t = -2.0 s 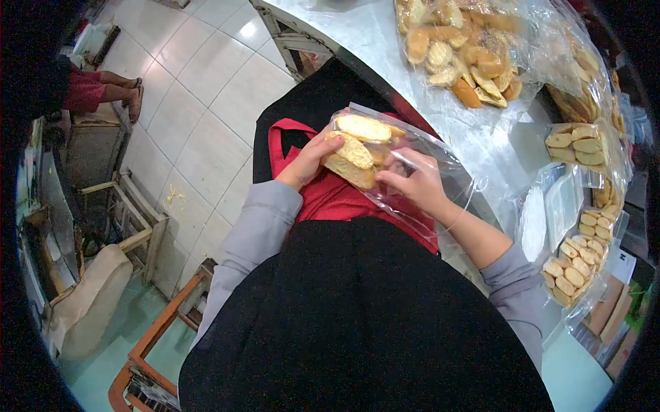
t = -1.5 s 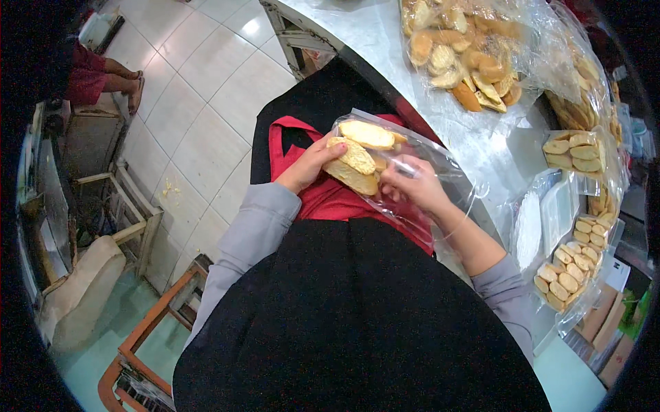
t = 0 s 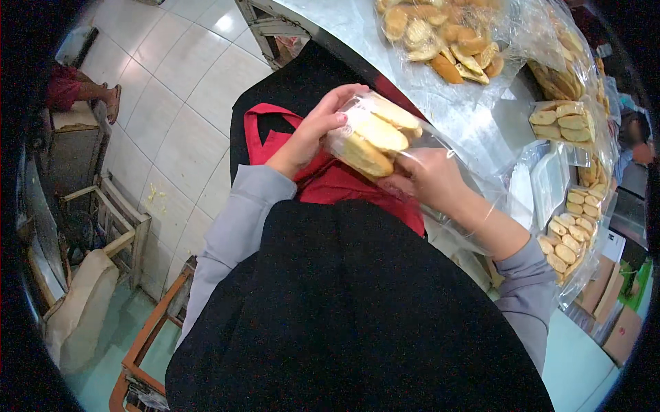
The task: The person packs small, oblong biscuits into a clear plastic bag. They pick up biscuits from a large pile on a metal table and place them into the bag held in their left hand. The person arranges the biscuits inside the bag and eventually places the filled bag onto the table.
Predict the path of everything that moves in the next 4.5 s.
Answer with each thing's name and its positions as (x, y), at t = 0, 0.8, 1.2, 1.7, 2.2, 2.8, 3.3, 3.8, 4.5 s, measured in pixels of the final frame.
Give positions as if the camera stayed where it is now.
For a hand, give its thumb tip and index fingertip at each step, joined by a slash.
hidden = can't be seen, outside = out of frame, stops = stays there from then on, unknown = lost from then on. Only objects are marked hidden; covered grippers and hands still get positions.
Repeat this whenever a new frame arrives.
small clear plastic bag of biscuits: (397, 149) (385, 149) (308, 79) (89, 110) (173, 81) (193, 93) (206, 97) (226, 95) (267, 75)
large plastic sack of biscuits: (443, 26) (443, 26) (443, 26) (443, 26) (430, 14) (437, 6) (438, 13) (439, 13) (436, 9)
left hand: (347, 114)/(363, 92) (341, 114)/(337, 83) (261, 58)/(269, 55) (78, 132)/(91, 117) (140, 114)/(156, 88) (166, 127)/(190, 102) (184, 117)/(206, 93) (196, 106)/(214, 82) (195, 93)/(219, 78)
right hand: (383, 180)/(402, 173) (378, 174)/(392, 167) (349, 115)/(351, 107) (485, 21)/(492, 18) outside outside (460, 24)/(468, 16) outside (464, 57)/(462, 40)

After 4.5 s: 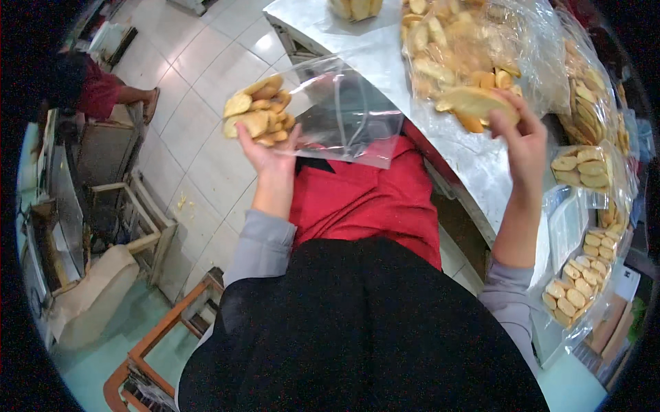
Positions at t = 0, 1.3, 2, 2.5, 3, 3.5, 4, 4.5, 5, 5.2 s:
small clear plastic bag of biscuits: (304, 113) (317, 121) (279, 125) (282, 125) (328, 135) (295, 125) (288, 126) (292, 126) (292, 130) (301, 124)
oblong golden biscuit: (476, 104) (340, 129) (275, 132) (280, 134) (331, 152) (294, 136) (287, 137) (292, 137) (290, 141) (299, 137)
oblong golden biscuit: hidden hidden hidden (468, 86) (364, 144) (291, 116) (284, 117) (289, 117) (286, 121) (297, 117)
left hand: (235, 125)/(258, 111) (253, 116)/(277, 92) (211, 142)/(225, 115) (213, 143)/(229, 117) (263, 123)/(280, 108) (224, 133)/(240, 116) (217, 135)/(234, 120) (222, 135)/(240, 118) (218, 139)/(237, 120) (223, 134)/(245, 113)
right hand: (488, 113)/(487, 94) (353, 153)/(334, 138) (476, 95)/(474, 84) (488, 98)/(478, 92) (386, 163)/(377, 149) (474, 109)/(475, 95) (472, 54)/(476, 38) (505, 51)/(511, 44) (468, 53)/(479, 48) (489, 73)/(498, 65)

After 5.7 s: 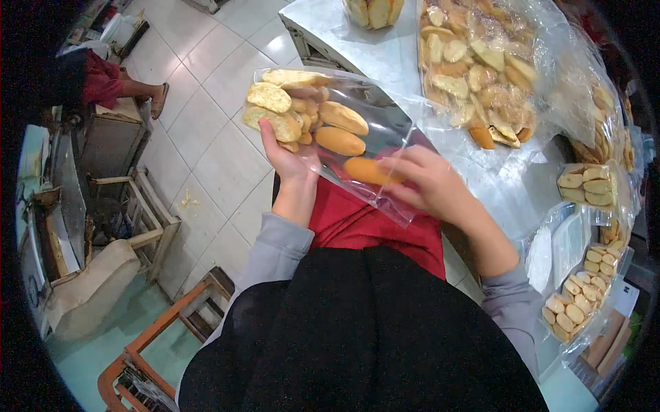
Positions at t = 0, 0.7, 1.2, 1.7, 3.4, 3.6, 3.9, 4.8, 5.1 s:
small clear plastic bag of biscuits: (335, 134) (303, 131) (304, 136) (317, 131) (300, 143) (301, 139) (312, 133) (356, 149) (360, 150)
oblong golden biscuit: (339, 141) (299, 139) (301, 142) (312, 139) (294, 152) (294, 150) (306, 143) hidden hidden
oblong golden biscuit: (343, 117) (299, 119) (301, 122) (310, 119) (295, 135) (296, 132) (307, 126) (360, 141) (360, 139)
oblong orange-brown biscuit: (371, 171) (292, 156) (295, 159) (304, 155) (284, 166) (285, 163) (298, 157) hidden hidden
oblong golden biscuit: hidden hidden hidden (502, 118) (302, 117) (302, 113) (311, 106) (377, 128) (380, 130)
oblong golden biscuit: hidden hidden hidden hidden hidden hidden (502, 112) (331, 175) (337, 164)
left hand: (257, 121)/(279, 98) (230, 133)/(249, 114) (232, 136)/(252, 118) (240, 133)/(264, 111) (226, 135)/(249, 122) (229, 135)/(252, 120) (236, 131)/(260, 114) (285, 119)/(304, 110) (310, 133)/(309, 119)
right hand: (393, 188)/(385, 164) (484, 159)/(478, 143) (465, 40)/(466, 35) (517, 125)/(512, 115) (501, 53)/(508, 57) (519, 62)/(526, 58) (522, 119)/(518, 109) (358, 200)/(345, 166) (359, 190)/(347, 151)

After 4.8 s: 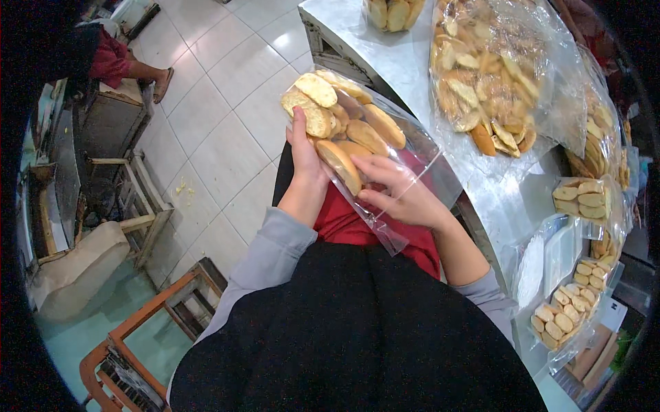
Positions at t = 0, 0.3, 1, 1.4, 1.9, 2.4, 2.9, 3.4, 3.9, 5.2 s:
small clear plastic bag of biscuits: (363, 144) (368, 145) (341, 133) (316, 132) (323, 135) (337, 134) (354, 143) (360, 147) (369, 151) (366, 154)
oblong golden biscuit: (367, 137) (368, 135) (345, 122) hidden hidden hidden hidden hidden hidden hidden
oblong golden biscuit: (385, 126) (389, 127) (356, 106) (323, 100) (331, 103) (346, 105) (369, 122) (377, 126) (386, 134) (384, 141)
oblong golden biscuit: (339, 166) (346, 155) (316, 148) (284, 144) (290, 145) (317, 149) (328, 162) (332, 165) (344, 168) hidden
oblong pale yellow biscuit: hidden hidden hidden hidden hidden (394, 160) (337, 137) (340, 141) (352, 146) (336, 156)
left hand: (296, 108)/(315, 102) (321, 123)/(319, 110) (301, 123)/(299, 102) (269, 121)/(276, 108) (276, 120)/(282, 106) (298, 124)/(284, 108) (320, 133)/(303, 112) (329, 131)/(310, 112) (342, 135)/(321, 112) (347, 120)/(314, 105)
right hand: (364, 193)/(354, 158) (365, 183)/(358, 143) (400, 182)/(388, 154) (529, 99)/(533, 93) (533, 83)/(540, 77) (418, 173)/(411, 156) (353, 165)/(349, 129) (353, 178)/(355, 131) (376, 152)/(355, 128) (347, 152)/(338, 130)

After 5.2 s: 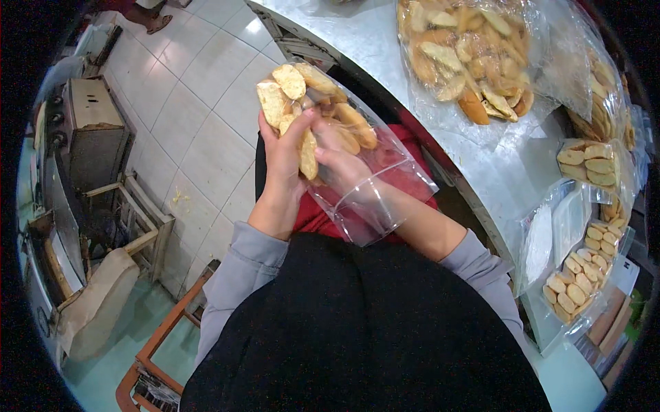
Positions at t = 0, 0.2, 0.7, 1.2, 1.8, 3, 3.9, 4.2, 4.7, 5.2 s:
small clear plastic bag of biscuits: (338, 144) (336, 143) (330, 137) (295, 123) (248, 135) (260, 135) (276, 125) (277, 125) (311, 129) (317, 136)
oblong golden biscuit: (357, 126) (353, 120) (345, 111) (302, 89) hidden hidden (273, 92) (275, 91) (320, 98) (328, 105)
oblong pale yellow biscuit: (306, 152) (303, 150) (296, 148) (260, 134) (217, 150) (226, 153) (247, 143) (252, 144) (287, 153) (291, 157)
oblong pale yellow biscuit: hidden hidden hidden hidden hidden hidden (436, 118) (429, 137) (298, 127) (293, 121)
left hand: (308, 113)/(275, 101) (299, 113)/(276, 98) (288, 114)/(271, 100) (250, 105)/(260, 89) (204, 127)/(215, 113) (214, 129)/(222, 114) (227, 121)/(237, 106) (231, 121)/(235, 108) (273, 125)/(245, 116) (279, 126)/(257, 115)
right hand: (315, 147)/(306, 122) (310, 148)/(299, 123) (297, 145)/(290, 117) (340, 152)/(320, 128) (499, 31)/(501, 28) (511, 40)/(506, 27) (464, 132)/(465, 108) (450, 145)/(448, 120) (321, 139)/(312, 121) (311, 133)/(301, 116)

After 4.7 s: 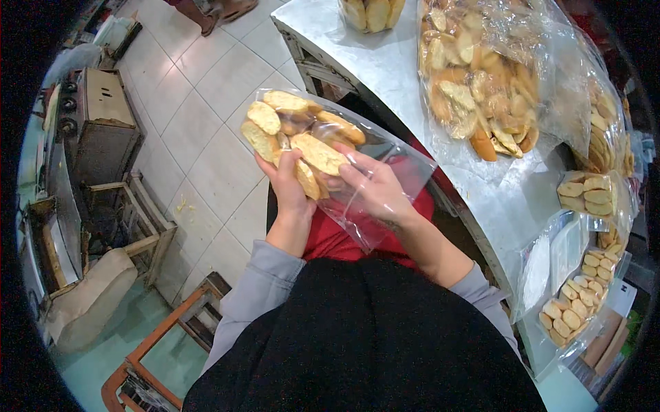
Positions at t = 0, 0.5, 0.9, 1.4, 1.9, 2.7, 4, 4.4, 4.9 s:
small clear plastic bag of biscuits: (330, 157) (335, 164) (337, 167) (326, 172) (325, 171) (323, 176) (327, 178) stops
oblong golden biscuit: (341, 127) (349, 134) (353, 141) (338, 146) (335, 145) (333, 152) (336, 153) (338, 153) (341, 156)
oblong pale yellow biscuit: (320, 154) (315, 148) (317, 150) (298, 163) (295, 161) (296, 169) (325, 187) (324, 157) (316, 156)
left hand: (295, 150)/(266, 136) (301, 151)/(278, 137) (311, 155)/(278, 139) (298, 141)/(263, 137) (297, 136)/(273, 134) (298, 143)/(263, 141) (302, 147)/(270, 144) (303, 151)/(267, 150) (304, 151)/(266, 149)
right hand: (341, 169)/(332, 149) (332, 162)/(322, 144) (335, 166)/(323, 146) (315, 179)/(305, 153) (308, 179)/(302, 153) (308, 185)/(301, 153) (342, 202)/(338, 186) (343, 175)/(332, 163) (336, 173)/(319, 163)

